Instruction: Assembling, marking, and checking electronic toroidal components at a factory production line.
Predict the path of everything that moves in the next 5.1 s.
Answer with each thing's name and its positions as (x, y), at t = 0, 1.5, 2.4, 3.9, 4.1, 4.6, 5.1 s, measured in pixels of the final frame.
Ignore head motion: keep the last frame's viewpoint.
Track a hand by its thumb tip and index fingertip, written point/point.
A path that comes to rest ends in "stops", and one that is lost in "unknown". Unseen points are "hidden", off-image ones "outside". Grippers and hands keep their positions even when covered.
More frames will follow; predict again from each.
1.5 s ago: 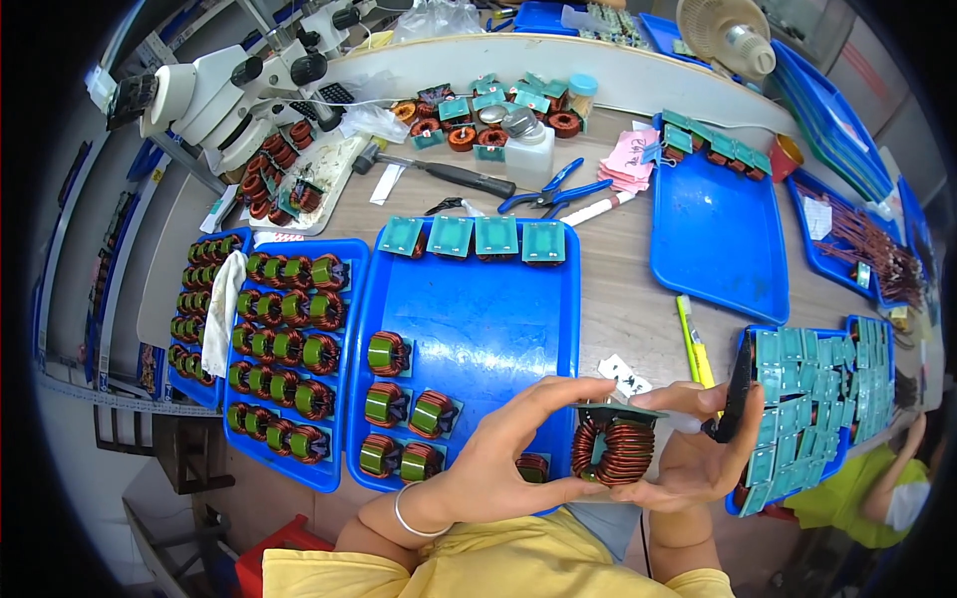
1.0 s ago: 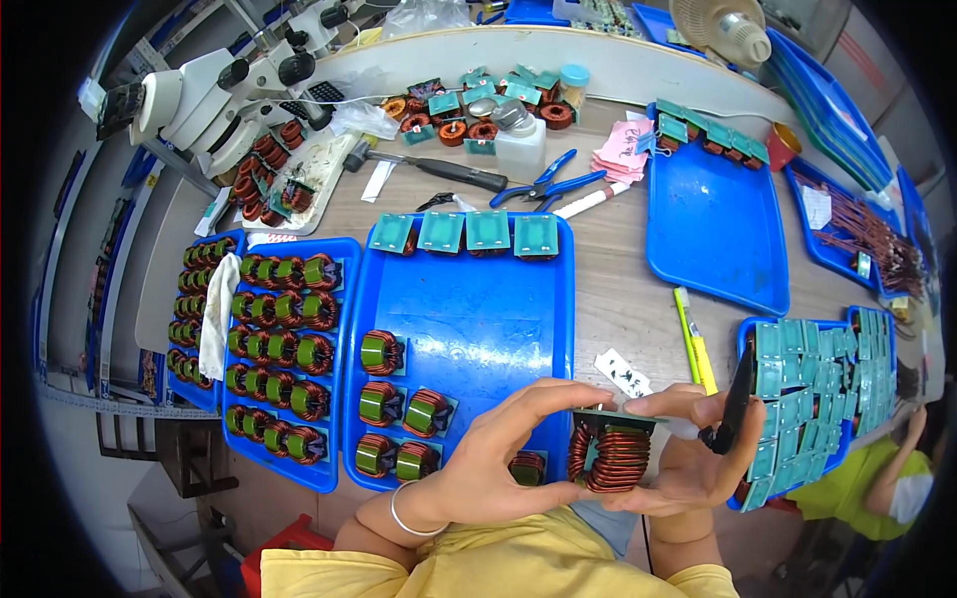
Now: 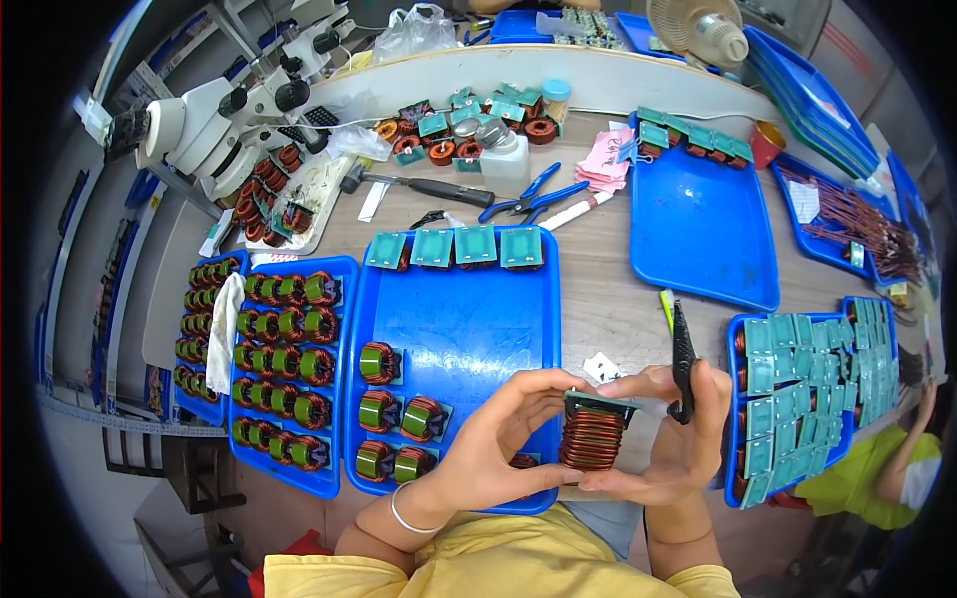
copper toroidal coil on green board: (594, 431) (592, 454) (579, 426) hidden hidden hidden hidden
copper toroidal coil on green board: (432, 250) (432, 250) (432, 250) (432, 250) (436, 256) (447, 271) (575, 411)
black tweezers: (682, 362) (682, 372) (663, 333) hidden hidden hidden (678, 335)
left hand: (577, 481)/(578, 378) (574, 494)/(574, 401) (570, 470)/(558, 384) (469, 363)/(464, 301) (435, 281)/(431, 233) (457, 301)/(436, 231) (561, 412)/(586, 366)
right hand: (564, 495)/(695, 358) (632, 455)/(694, 361) (628, 424)/(673, 321) (840, 429)/(873, 418) (857, 414)/(880, 403) (831, 399)/(847, 375) (636, 428)/(688, 310)

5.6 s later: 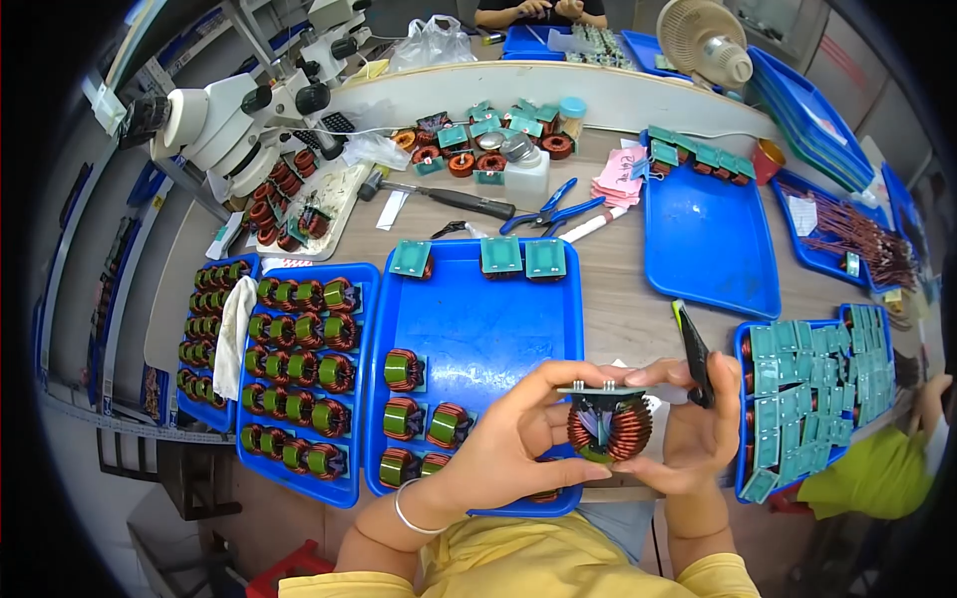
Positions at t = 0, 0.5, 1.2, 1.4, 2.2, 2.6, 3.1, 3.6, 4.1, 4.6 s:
copper toroidal coil on green board: (609, 422) (623, 429) (639, 437) (636, 431) (625, 429) (620, 426) (617, 421) stops
black tweezers: (695, 356) (714, 385) (716, 385) (710, 372) (699, 419) (683, 434) (657, 435) (651, 435) stops
left hand: (601, 478)/(609, 372) (611, 488)/(618, 381) (605, 496)/(624, 390) (609, 496)/(616, 385) (609, 489)/(611, 397) (608, 481)/(609, 398) stops
right hand: (593, 484)/(701, 346) (598, 489)/(737, 378) (600, 496)/(724, 385) (599, 488)/(716, 369) (725, 442)/(713, 414) (680, 457)/(694, 426) (643, 463)/(668, 434) (640, 460)/(661, 434) (645, 450)/(664, 426) (644, 445)/(663, 421)

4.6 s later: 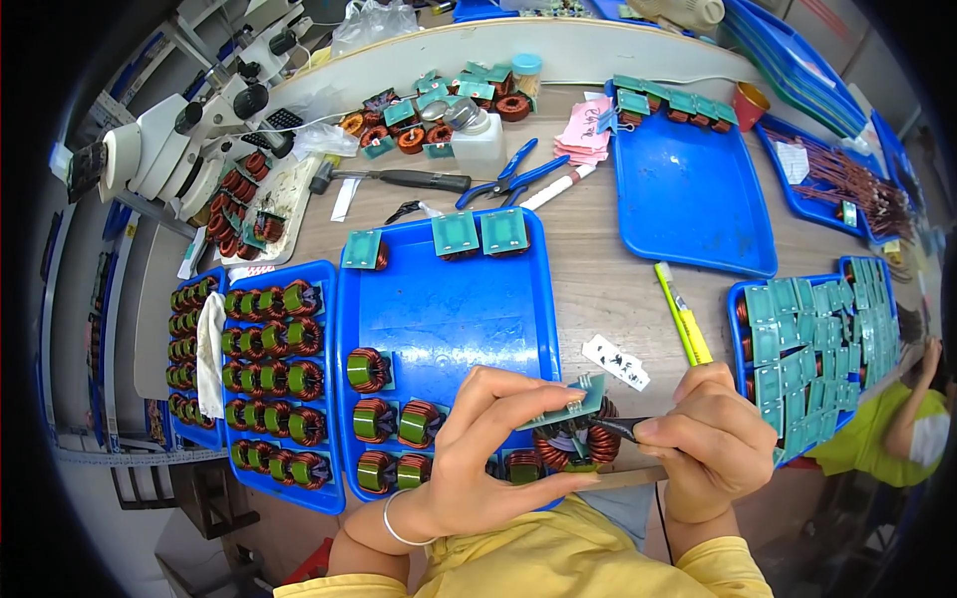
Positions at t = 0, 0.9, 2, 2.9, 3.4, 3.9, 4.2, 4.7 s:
black tweezers: (622, 429) (622, 421) (623, 420) (614, 417) stops
left hand: (584, 475)/(573, 392) (584, 478)/(570, 393) (581, 488)/(565, 399) (580, 469)/(555, 383) (579, 469)/(558, 384) stops
right hand: (620, 447)/(638, 423) (628, 438)/(639, 412) (618, 442)/(636, 413) (621, 447)/(619, 419) (614, 439)/(620, 413) (618, 433)/(623, 409) (612, 438)/(624, 416) (610, 436)/(627, 420)

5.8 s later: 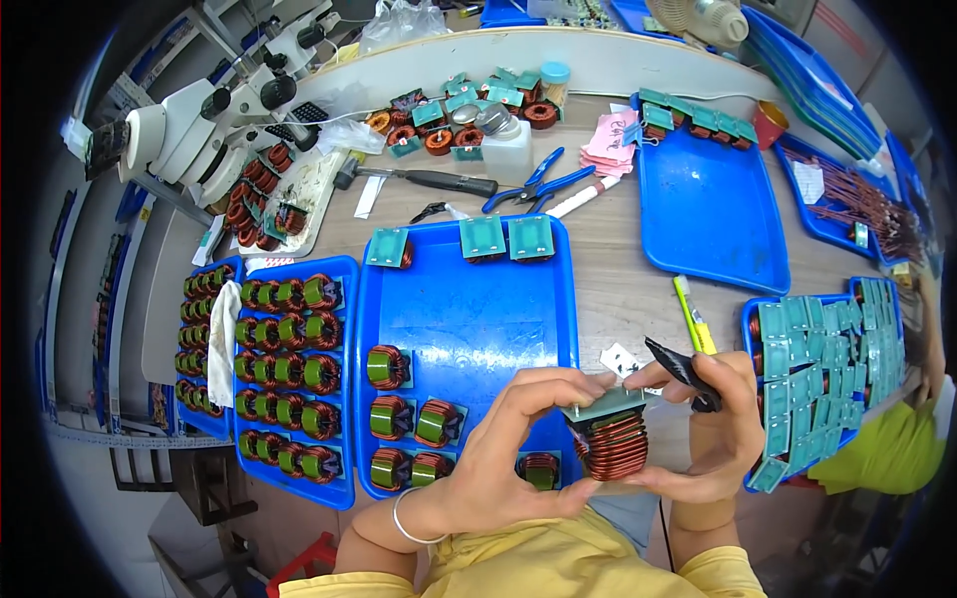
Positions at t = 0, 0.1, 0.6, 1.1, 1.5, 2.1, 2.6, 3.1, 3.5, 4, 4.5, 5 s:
copper toroidal coil on green board: (610, 435) (610, 434) (590, 437) (598, 440) (598, 436) (598, 441) (610, 442) (592, 441) (589, 433) stops
black tweezers: (683, 374) (688, 373) (681, 359) (663, 363) (665, 364) (680, 367) (697, 375) (693, 440) (634, 441) (628, 442) stops
left hand: (599, 485)/(589, 394) (594, 479)/(588, 388) (602, 482)/(597, 383) (598, 488)/(584, 391) (596, 481)/(582, 394) (598, 493)/(581, 390) (595, 497)/(582, 385) (603, 481)/(591, 385) (599, 469)/(592, 383) stops
right hand: (610, 473)/(679, 359) (610, 471)/(682, 360) (606, 499)/(681, 345) (598, 497)/(664, 349) (601, 484)/(661, 355) (601, 486)/(678, 349) (596, 507)/(706, 363) (652, 464)/(701, 426) (622, 456)/(629, 436) (620, 455)/(621, 428) (623, 452)/(620, 422) (617, 445)/(629, 430)

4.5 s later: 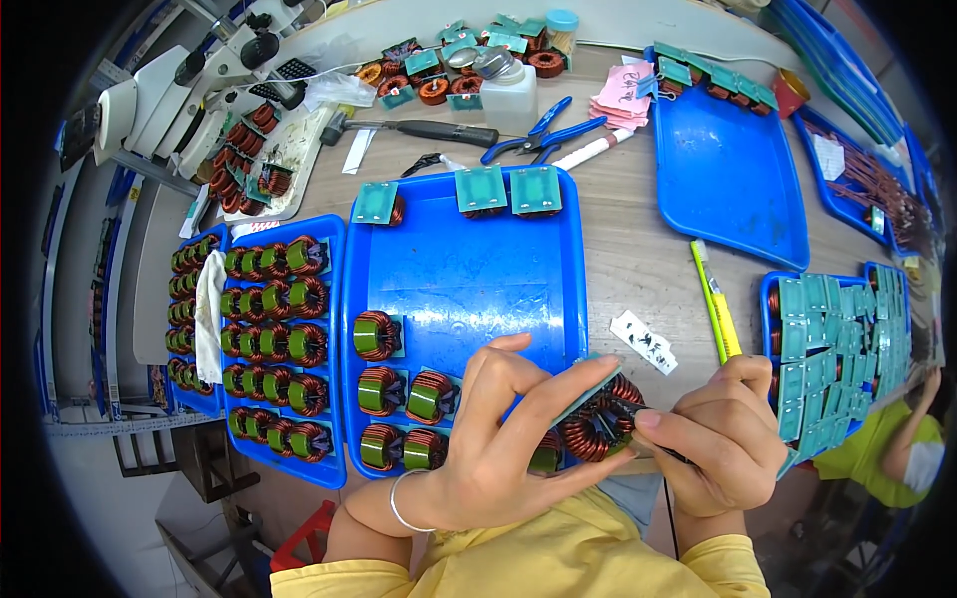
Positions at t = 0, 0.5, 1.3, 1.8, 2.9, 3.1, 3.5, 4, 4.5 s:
copper toroidal coil on green board: (598, 414) (596, 414) (601, 415) (614, 419) (636, 391) (614, 381) (521, 396) (499, 415) (499, 415)
copper toroidal coil on green board: (377, 205) (377, 205) (377, 205) (377, 205) (377, 205) (377, 205) (377, 205) (379, 207) (429, 237)
black tweezers: (644, 426) (643, 424) (649, 421) (731, 413) (695, 303) (663, 281) (691, 237) (683, 238) (672, 275)
left hand: (607, 449)/(606, 364) (606, 451)/(603, 364) (610, 452)/(614, 361) (616, 465)/(615, 357) (600, 440)/(589, 322) (594, 408)/(611, 347) (518, 415)/(525, 364) (397, 239)/(376, 187) (456, 262)/(426, 196)
right hand: (637, 442)/(640, 413) (632, 434)/(648, 420) (642, 439)/(646, 410) (678, 420)/(710, 400) (626, 412)/(690, 278) (611, 378)/(651, 253) (643, 278)/(677, 206) (649, 273)/(671, 212) (633, 338)/(667, 245)

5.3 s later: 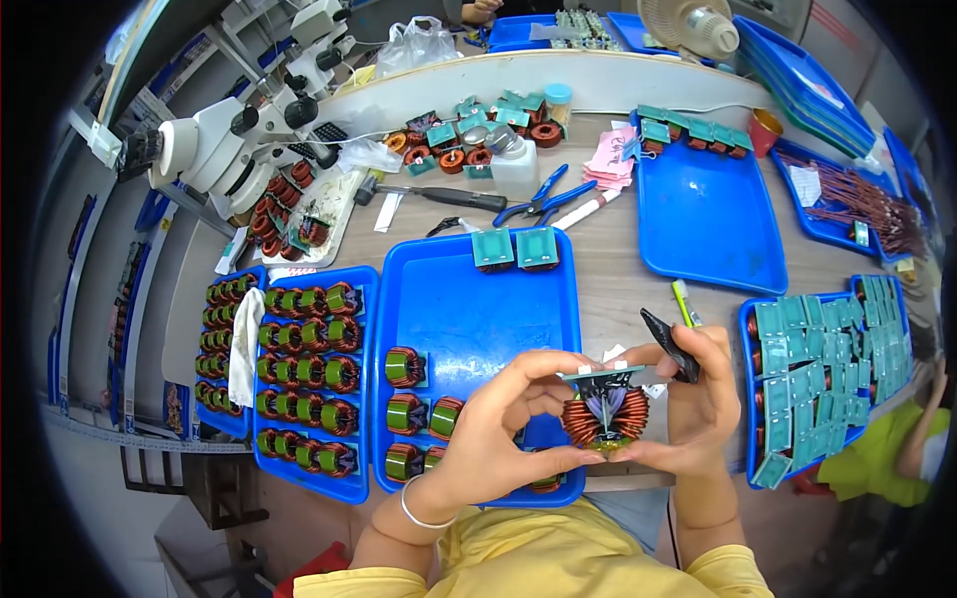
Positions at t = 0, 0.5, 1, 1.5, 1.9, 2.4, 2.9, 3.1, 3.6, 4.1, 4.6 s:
copper toroidal coil on green board: (606, 408) (601, 410) (615, 415) (608, 423) (609, 431) (602, 415) stops
black tweezers: (670, 345) (676, 354) (705, 363) (706, 370) (711, 369) (685, 385) (660, 411) (645, 411) (638, 413) (645, 408) (644, 406)
left hand: (593, 465)/(575, 369) (581, 466)/(584, 365) (590, 466)/(602, 363) (589, 483)/(601, 373) (588, 493)/(608, 386) (600, 471)/(598, 367) (600, 468)/(597, 369) (602, 464)/(596, 365) (604, 463)/(595, 373) stops
right hand: (600, 461)/(665, 331) (593, 467)/(669, 340) (599, 482)/(708, 342) (629, 490)/(709, 355) (726, 403)/(716, 360) (668, 409)/(677, 376) (643, 433)/(657, 391) (635, 431)/(649, 400) (638, 432)/(643, 392) (639, 424)/(646, 390) (639, 417)/(646, 387)

